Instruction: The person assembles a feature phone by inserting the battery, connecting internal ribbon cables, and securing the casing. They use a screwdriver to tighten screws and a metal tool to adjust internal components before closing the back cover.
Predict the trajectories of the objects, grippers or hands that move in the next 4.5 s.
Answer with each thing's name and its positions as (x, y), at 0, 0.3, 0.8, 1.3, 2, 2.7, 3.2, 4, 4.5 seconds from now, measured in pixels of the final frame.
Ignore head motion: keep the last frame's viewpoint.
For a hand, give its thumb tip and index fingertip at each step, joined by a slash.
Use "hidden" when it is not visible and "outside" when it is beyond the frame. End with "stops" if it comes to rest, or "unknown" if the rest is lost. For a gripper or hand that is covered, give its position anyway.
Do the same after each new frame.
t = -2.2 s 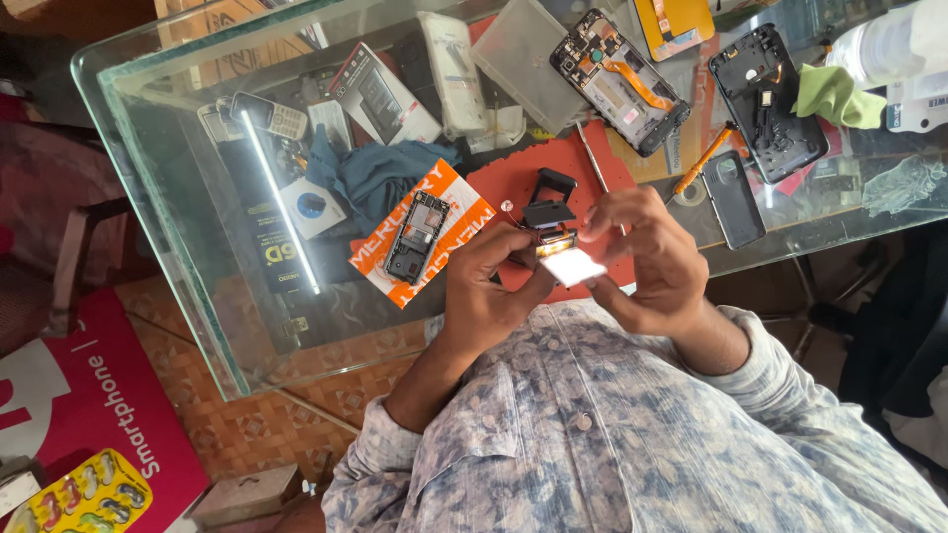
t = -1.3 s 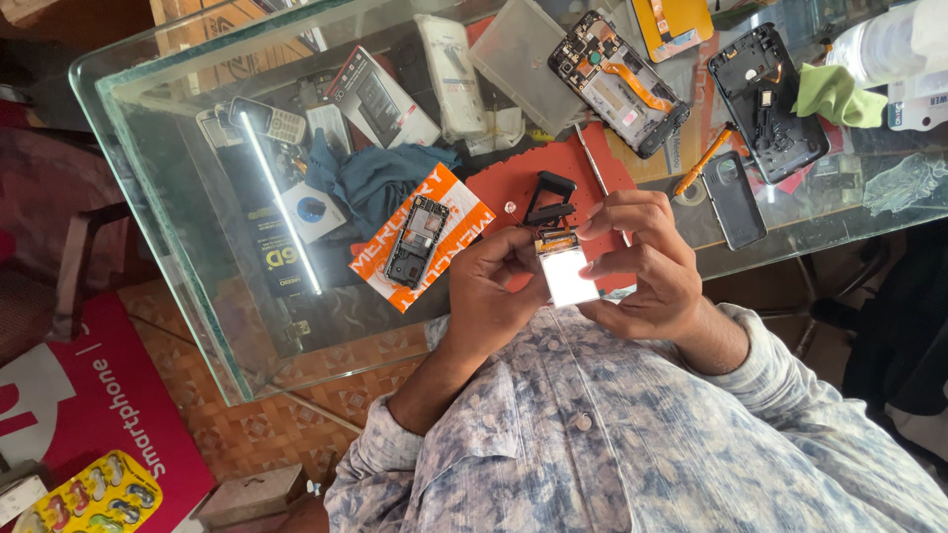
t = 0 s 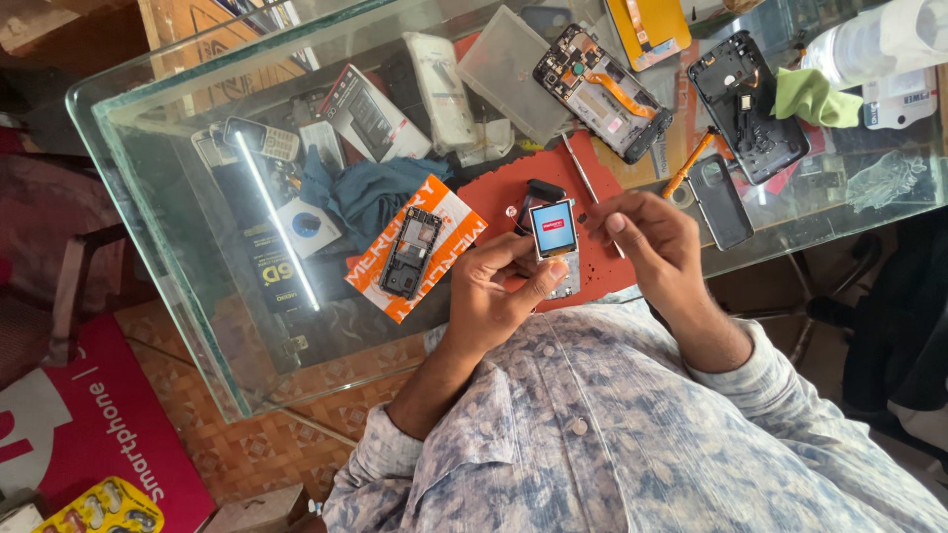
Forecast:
feature phone circuit board with screen: (557, 249) (554, 245) (549, 240) (550, 240) (551, 238) (556, 221) (541, 228) (553, 233) (603, 210)
left hand: (558, 268)/(556, 251) (557, 265)/(557, 252) (553, 257)/(553, 245) (551, 255)/(554, 244) (551, 251)/(551, 227) (559, 238)/(559, 233) (542, 246)/(542, 228) (543, 246)/(545, 238) (555, 231)/(518, 190)
right hand: (614, 217)/(599, 213) (587, 248)/(575, 261) (569, 258)/(563, 247) (569, 259)/(564, 251) (577, 258)/(573, 247) (579, 237)/(568, 224) (571, 233)/(564, 235) (631, 190)/(647, 185) (614, 197)/(608, 192)

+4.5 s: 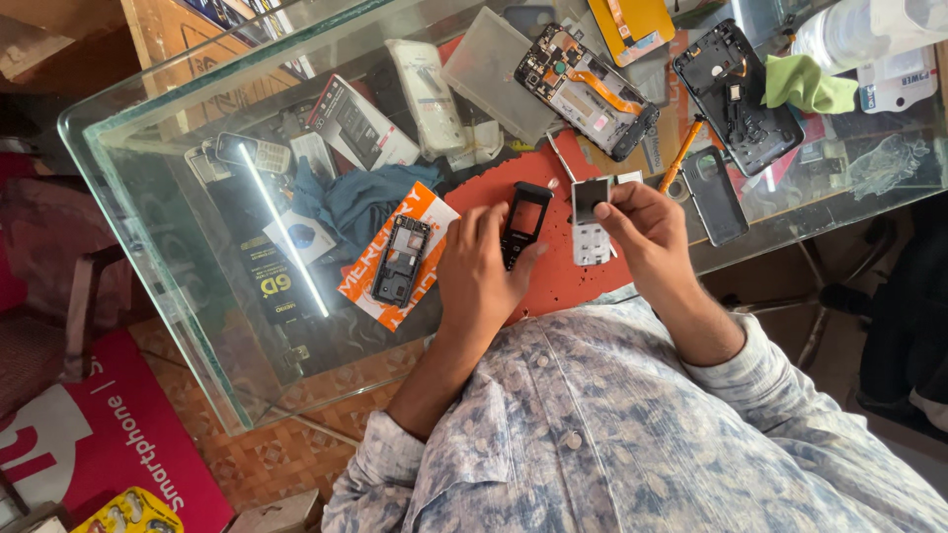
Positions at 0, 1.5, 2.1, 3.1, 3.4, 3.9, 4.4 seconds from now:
feature phone circuit board with screen: (591, 222) (549, 290) (521, 231) stops
black feature phone front casing: (523, 222) (537, 269) (514, 226) (519, 225) (514, 229) (514, 226) (522, 233)
left hand: (543, 245)/(504, 206) (501, 235)/(565, 249) (472, 230)/(520, 185) (487, 230)/(528, 184) (520, 240)/(519, 187) (522, 240)/(528, 195) (532, 255)/(531, 198)
right hand: (601, 208)/(595, 203) (553, 274)/(549, 237) (532, 281)/(546, 242) (539, 270)/(535, 243) (561, 274)/(542, 241) (556, 280)/(561, 271) (566, 269)/(567, 271)

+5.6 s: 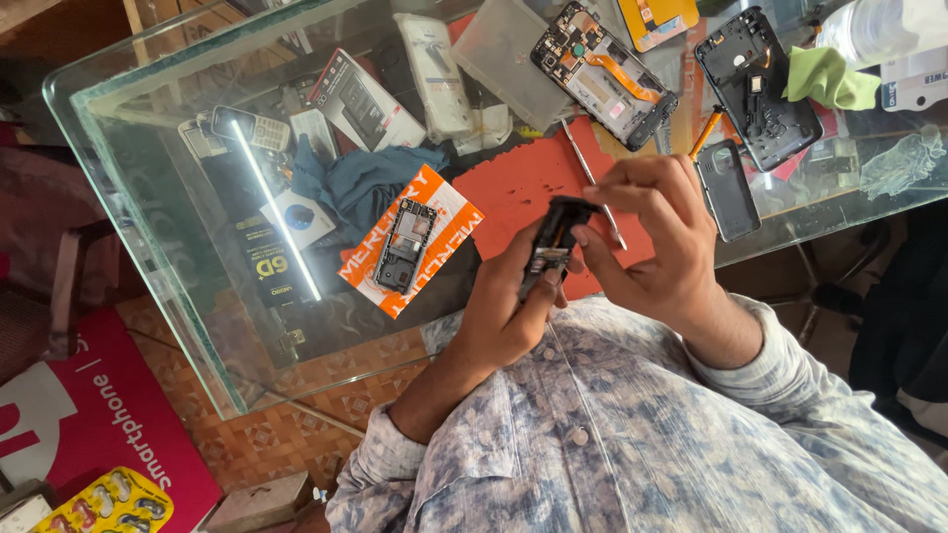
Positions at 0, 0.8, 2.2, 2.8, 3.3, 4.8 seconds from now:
black feature phone front casing: (552, 243) (565, 247) (572, 257) (540, 254) (548, 230) (534, 235)
left hand: (549, 272)/(564, 219) (545, 252)/(571, 242) (562, 269)/(572, 255) (517, 257)/(551, 221) (532, 251)/(546, 198) (516, 230)/(553, 218)
right hand: (584, 225)/(598, 192) (591, 236)/(581, 225) (582, 257)/(581, 250) (545, 254)/(565, 200) (547, 254)/(585, 196) (559, 225)/(578, 162)

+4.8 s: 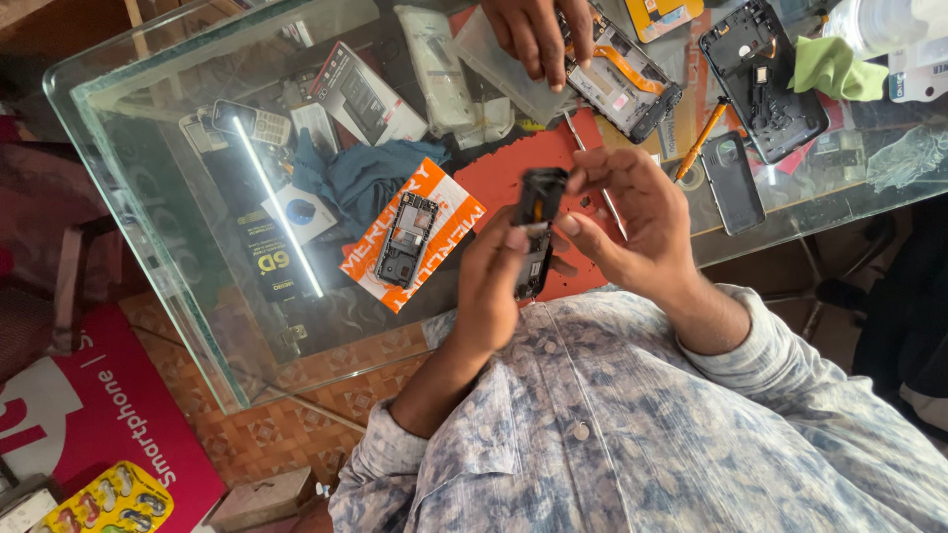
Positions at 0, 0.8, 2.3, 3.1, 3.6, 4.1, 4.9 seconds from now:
feature phone circuit board with screen: (533, 244) (513, 230) (506, 244) (495, 243) (494, 243) (492, 245) (479, 247)
black feature phone front casing: (535, 232) (511, 223) (503, 235) (490, 235) (489, 236) (489, 238) (476, 240)
long metal pry tool: (591, 166) (591, 166) (626, 203) (604, 312) (564, 272) (594, 316) (595, 313)
left hand: (517, 228)/(554, 215) (482, 216)/(529, 208) (552, 255)/(518, 211) (540, 246)/(497, 222) (539, 246)/(500, 224) (536, 246)/(494, 225) (531, 254)/(488, 211)
right hand: (560, 222)/(580, 159) (532, 279)/(536, 267) (657, 183)/(653, 177) (562, 256)/(586, 249) (566, 240)/(593, 234) (554, 256)/(572, 253) (563, 254)/(582, 251)

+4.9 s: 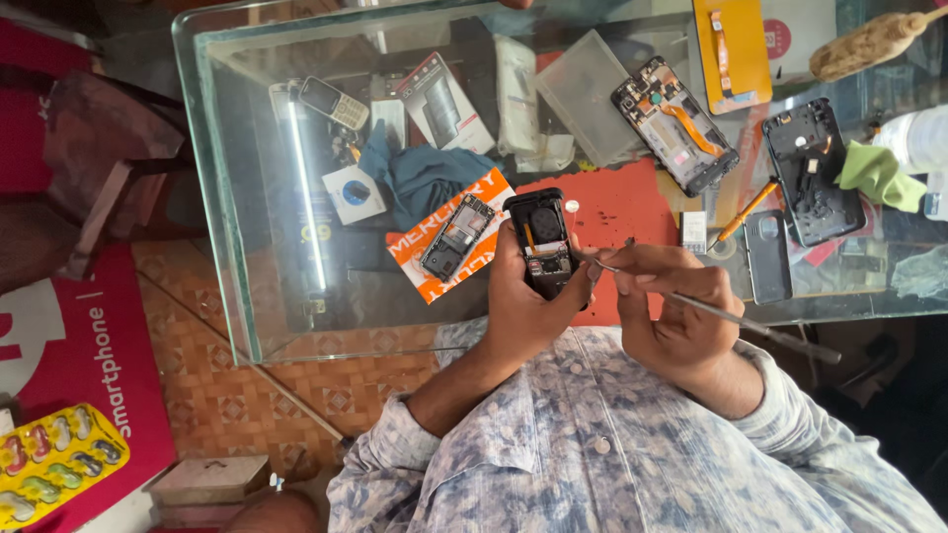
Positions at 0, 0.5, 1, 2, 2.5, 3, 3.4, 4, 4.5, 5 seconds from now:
feature phone circuit board with screen: (545, 252) (551, 249) (559, 249) (578, 247) (579, 242) (579, 245) (577, 265) (586, 269) stops
black feature phone front casing: (544, 244) (547, 241) (556, 244) (572, 245) (572, 238) (575, 243) (579, 258) (590, 263) (591, 259) (596, 258)
long metal pry tool: (708, 308) (678, 343) (687, 283) (741, 238) (610, 267) (621, 245) (672, 245) (633, 224) (612, 251) (627, 229)
left hand: (594, 268)/(561, 220) (588, 265)/(556, 229) (571, 258)/(569, 218) (576, 282)/(596, 235) (593, 309)/(584, 201) (586, 271)/(596, 235) (554, 251)/(602, 237) (576, 258)/(618, 249) (576, 255)/(619, 252) (584, 255)/(621, 250)
right hand: (629, 273)/(652, 272) (609, 275)/(628, 283) (671, 271)/(697, 261) (733, 241)/(725, 239) (602, 291)/(610, 254) (624, 281)/(644, 276) (671, 259)/(671, 236) (592, 265)/(641, 218) (593, 258)/(621, 207) (597, 264)/(645, 214)

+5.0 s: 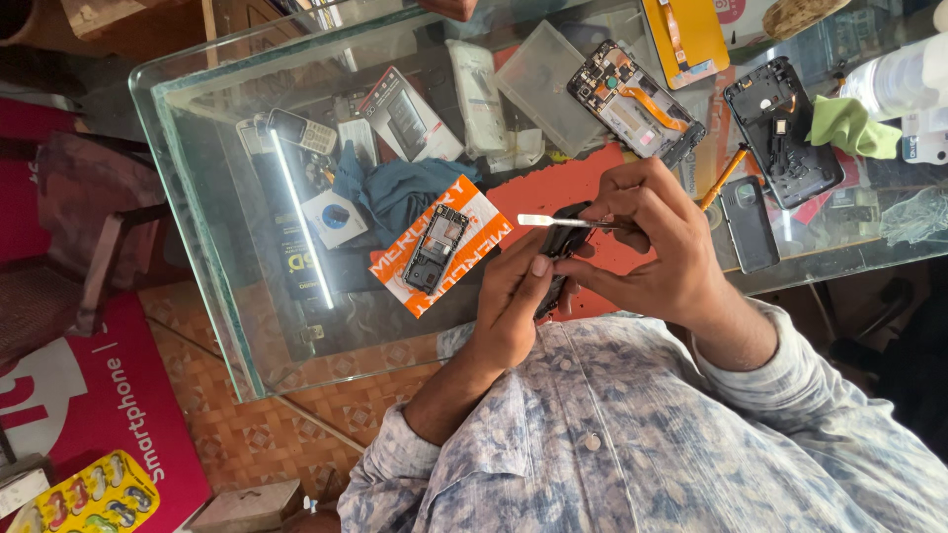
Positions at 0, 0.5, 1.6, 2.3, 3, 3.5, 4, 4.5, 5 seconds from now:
feature phone circuit board with screen: (552, 266) (561, 260) (558, 288) (535, 256) (524, 266) (516, 239) (531, 248) (547, 276) (546, 273)
black feature phone front casing: (555, 256) (567, 250) (561, 277) (534, 250) (532, 261) (510, 232) (525, 246) (536, 282) (536, 280)
long metal pry tool: (581, 224) (583, 235) (584, 220) (712, 273) (691, 287) (702, 313) (718, 282) (733, 346) (735, 361)
left hand: (541, 255)/(581, 245) (548, 263)/(577, 269) (534, 253)/(583, 263) (569, 278)/(537, 212) (535, 295)/(535, 199) (507, 255)/(505, 186) (535, 272)/(518, 206) (545, 331)/(522, 254) (541, 315)/(521, 255)
right hand: (558, 262)/(595, 206) (584, 258)/(607, 221) (588, 235)/(599, 220) (652, 264)/(682, 248) (634, 280)/(650, 263) (642, 290)/(651, 285) (643, 277)/(664, 263) (635, 341)/(672, 318) (626, 337)/(658, 327)

